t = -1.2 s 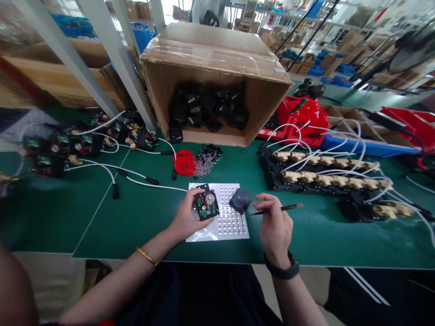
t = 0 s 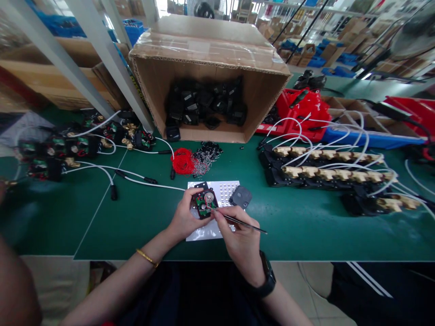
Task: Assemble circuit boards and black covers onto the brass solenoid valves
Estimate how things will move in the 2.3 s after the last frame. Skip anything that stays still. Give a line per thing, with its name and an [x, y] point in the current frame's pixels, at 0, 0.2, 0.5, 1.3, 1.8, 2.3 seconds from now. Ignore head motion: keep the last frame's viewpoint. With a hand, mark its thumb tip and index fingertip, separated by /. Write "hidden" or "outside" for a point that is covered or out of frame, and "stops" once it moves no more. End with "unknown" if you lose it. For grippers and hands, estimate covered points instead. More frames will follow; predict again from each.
black tweezers: [240, 221] [238, 218] [237, 216] [264, 187] [266, 179] [245, 154]
right hand: [218, 214]/[216, 214] [217, 213]/[215, 214] [216, 212]/[214, 213] [257, 183]/[254, 186] [264, 176]/[254, 175] [244, 160]/[244, 156]

